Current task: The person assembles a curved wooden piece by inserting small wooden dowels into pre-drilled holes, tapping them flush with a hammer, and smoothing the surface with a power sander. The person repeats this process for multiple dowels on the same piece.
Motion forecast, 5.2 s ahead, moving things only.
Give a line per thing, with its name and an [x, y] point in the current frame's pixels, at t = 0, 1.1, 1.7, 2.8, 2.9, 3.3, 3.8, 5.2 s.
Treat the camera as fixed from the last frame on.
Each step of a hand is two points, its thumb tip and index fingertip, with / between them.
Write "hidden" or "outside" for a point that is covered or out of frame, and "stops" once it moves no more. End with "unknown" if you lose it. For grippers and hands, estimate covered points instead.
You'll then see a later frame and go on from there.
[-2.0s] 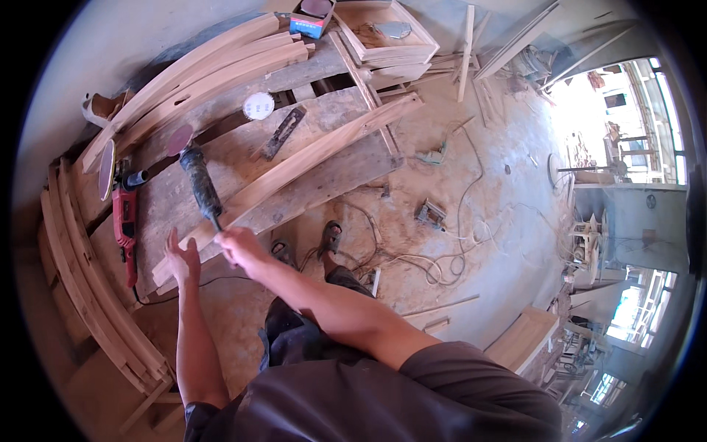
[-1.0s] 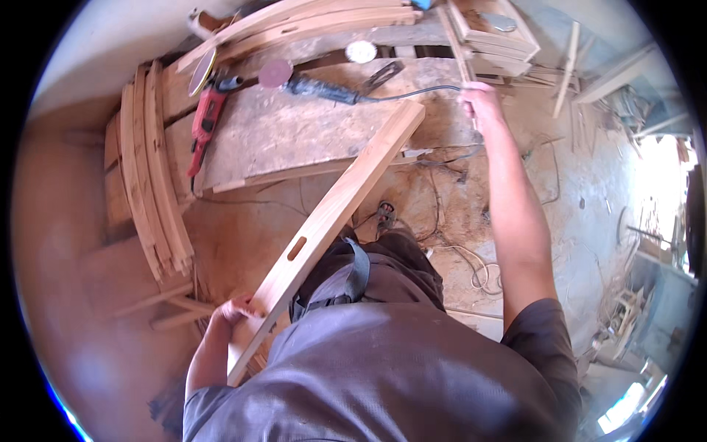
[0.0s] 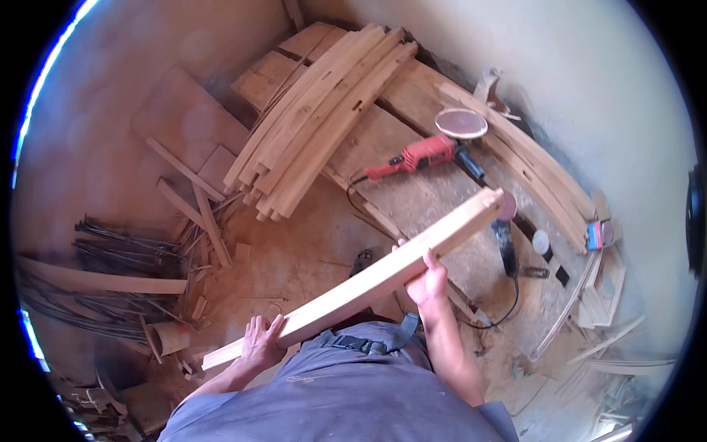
curved wooden rail: [359, 290] [345, 107] [346, 112] [336, 106] stops
curved wooden rail with slots: [525, 144] [525, 144] [525, 144] [525, 144] [525, 144] [525, 144] [525, 144] [545, 182]
dark blue angle grinder: [505, 238] [505, 238] [505, 238] [491, 228] [491, 227] [485, 239] [484, 243] [472, 315]
red disc sander: [425, 154] [425, 154] [425, 154] [425, 154] [425, 154] [427, 145] [438, 144] [387, 139]
left hand: [281, 343]/[282, 317] [320, 164]/[328, 150] [325, 159]/[314, 138] [377, 257]/[378, 235] [395, 268]/[396, 245] [422, 176]/[415, 154] [437, 156]/[431, 141] [537, 170]/[538, 163]
right hand: [429, 250]/[413, 238] [428, 315]/[433, 317] [423, 303]/[424, 305] [490, 261]/[501, 250] [487, 260]/[497, 252] [472, 269]/[485, 266] [463, 274]/[475, 275] [431, 322]/[437, 322]

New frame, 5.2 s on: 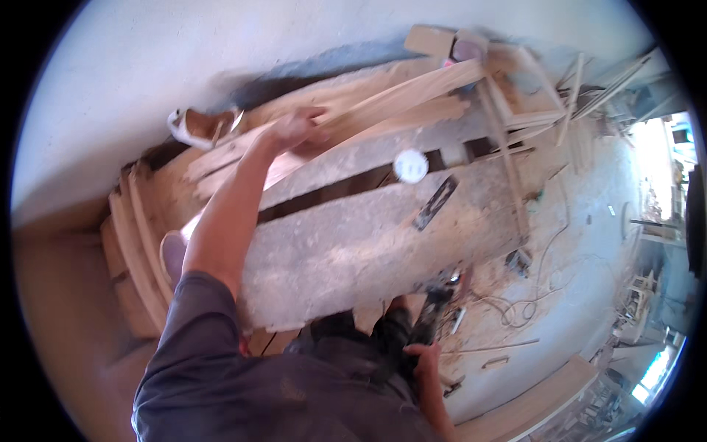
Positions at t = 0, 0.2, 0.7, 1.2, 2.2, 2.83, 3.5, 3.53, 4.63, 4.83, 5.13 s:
curved wooden rail with slots: [353, 119] [375, 171] [409, 228] [409, 239] [413, 258] [424, 273] [409, 276] [407, 276] [435, 279] [436, 274] [414, 262]
dark blue angle grinder: [433, 309] [454, 315] [488, 325] [499, 302] [486, 321] [484, 332] [472, 347] [469, 346] [473, 316] [475, 314] [496, 309]
left hand: [327, 130]/[325, 113] [396, 166]/[385, 161] [444, 234]/[437, 221] [381, 268]/[387, 239] [343, 291]/[344, 273] [328, 313]/[324, 296] [316, 304]/[317, 293] [315, 304]/[316, 293] [357, 309]/[360, 289] [399, 300]/[403, 280] [369, 294]/[371, 274]
right hand: [409, 347]/[415, 335] [436, 342]/[434, 334] [473, 349]/[466, 345] [493, 327]/[486, 318] [481, 347]/[473, 336] [471, 360]/[464, 354] [468, 366]/[461, 358] [468, 365]/[461, 357] [451, 336]/[446, 334] [458, 337]/[452, 334] [476, 336]/[470, 333]

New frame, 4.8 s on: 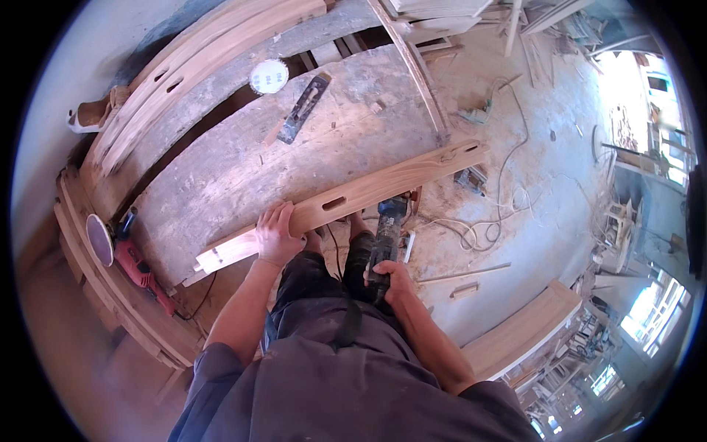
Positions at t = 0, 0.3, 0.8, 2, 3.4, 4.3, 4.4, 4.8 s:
curved wooden rail with slots: [348, 197] [319, 187] [285, 194] [276, 185] stops
dark blue angle grinder: [386, 238] [411, 229] [382, 219] [194, 224] [185, 217] stops
long thin wooden strip: hidden hidden hidden hidden [105, 284] [186, 300] [201, 314] [252, 233]
left hand: [296, 231]/[291, 206] [260, 229]/[254, 205] [240, 238]/[220, 216] [202, 238]/[190, 240] [134, 315]/[133, 313] [220, 324]/[221, 325] [238, 328]/[235, 325] [299, 207]/[295, 209]
right hand: [377, 269]/[371, 266] [398, 267]/[392, 262] [381, 257]/[376, 245] [292, 132]/[284, 126] [185, 282]/[181, 275] [270, 314]/[264, 308] [284, 309]/[278, 303] [395, 270]/[403, 258]

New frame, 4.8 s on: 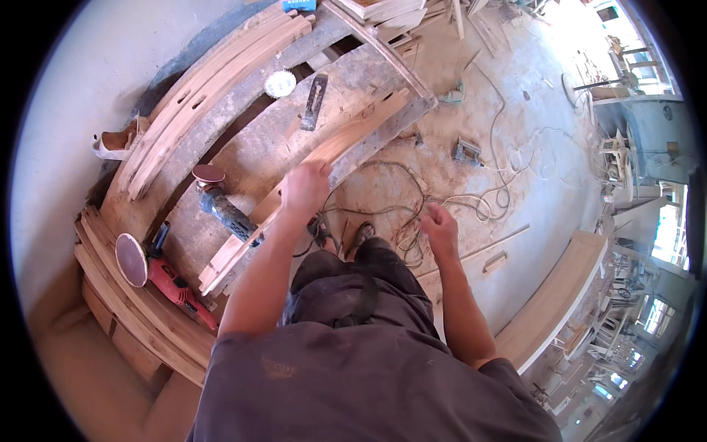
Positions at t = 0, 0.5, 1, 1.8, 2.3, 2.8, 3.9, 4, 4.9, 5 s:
long thin wooden strip: [287, 204] [319, 147] [325, 146] [306, 150] [328, 96] hidden [338, 115] [342, 120] [325, 123] [318, 123]
hatchet with wooden handle: [409, 138] [409, 138] [409, 138] [409, 138] [409, 138] [398, 146] [454, 136] [449, 122] [424, 106] [411, 103]
left hand: [325, 170]/[322, 176] [350, 127]/[347, 131] [351, 132]/[349, 136] [344, 126]/[337, 136] [332, 100]/[328, 110] [310, 129]/[304, 132] [367, 97]/[364, 102] [368, 100]/[367, 105] [359, 99]/[358, 100] [353, 100]/[352, 100]
right hand: [421, 218]/[424, 207] [419, 235]/[415, 227] [451, 203]/[447, 198] [442, 188]/[438, 183] [415, 178]/[413, 177] [377, 156]/[378, 153] [457, 161]/[458, 156] [452, 142]/[454, 136] [428, 132]/[431, 130] [421, 125]/[423, 125]

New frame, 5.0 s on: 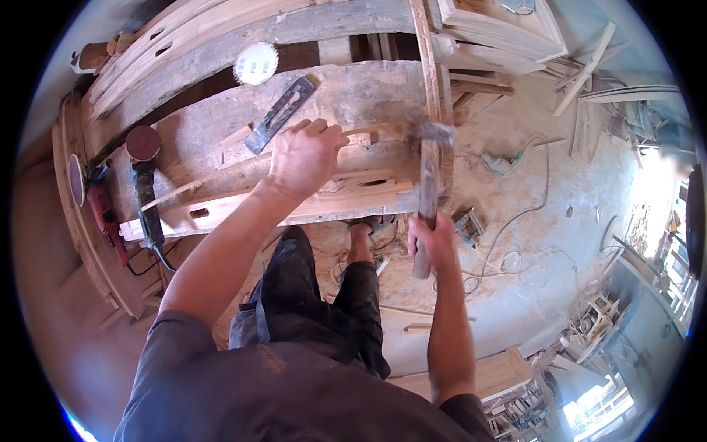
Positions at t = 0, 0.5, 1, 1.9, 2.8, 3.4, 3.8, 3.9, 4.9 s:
long thin wooden strip: [265, 157] [257, 191] [226, 225] [95, 219] hidden hidden hidden hidden hidden
hatchet with wooden handle: [429, 177] [393, 194] stops
flat wooden glue spatula: hidden hidden hidden [92, 60] [131, 32] [308, 88] [399, 212] [396, 209] [391, 170]
small wooden dowel: hidden hidden hidden [128, 137] [132, 196] [143, 219] [199, 237] [199, 239] [220, 178]
left hand: [338, 143]/[335, 143] [327, 165]/[328, 168] [292, 181]/[287, 185] [120, 159]/[117, 144] [134, 201]/[132, 190] [141, 224]/[139, 207] [191, 245]/[192, 222] [192, 248]/[193, 224] [228, 177]/[229, 157]
right hand: [412, 220]/[417, 219] [369, 173]/[370, 180] [336, 159]/[333, 151] [138, 132]/[135, 126] [142, 18]/[146, 22] [359, 127]/[357, 87] [426, 251]/[414, 225] [416, 252]/[404, 226] [437, 146]/[404, 147]

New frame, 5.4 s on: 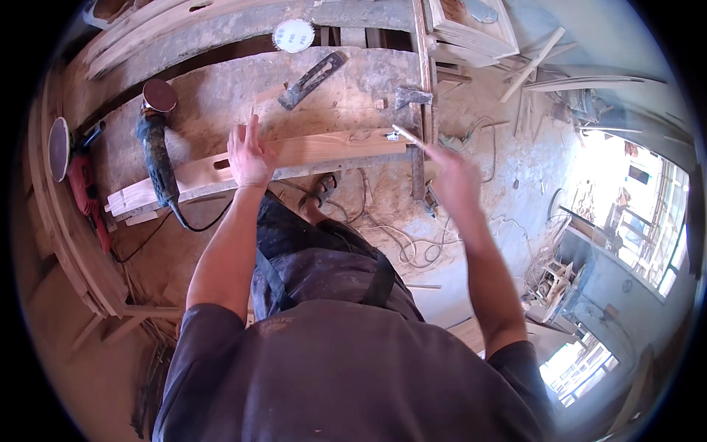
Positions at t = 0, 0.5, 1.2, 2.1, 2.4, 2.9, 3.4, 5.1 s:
hatchet with wooden handle: [416, 127] [416, 127] [416, 127] [416, 127] [416, 127] [416, 127] [444, 139] [395, 181]
flat wooden glue spatula: [412, 138] [379, 134] outside hidden hidden hidden hidden hidden
small wooden dowel: [252, 113] [231, 114] [201, 116] [377, 160] [381, 149] [386, 131] hidden hidden
left hand: [259, 140]/[257, 115] [262, 144]/[257, 119] [196, 126]/[192, 115] [365, 159]/[370, 157] [365, 143]/[374, 145] [374, 133]/[379, 136] [374, 132]/[365, 124] [377, 125]/[371, 121]
right hand: [441, 168]/[427, 146] [415, 175]/[398, 150] outside [386, 164]/[385, 160] [418, 187]/[421, 181] [419, 191]/[425, 185] [403, 185]/[408, 182] [357, 212]/[365, 209]

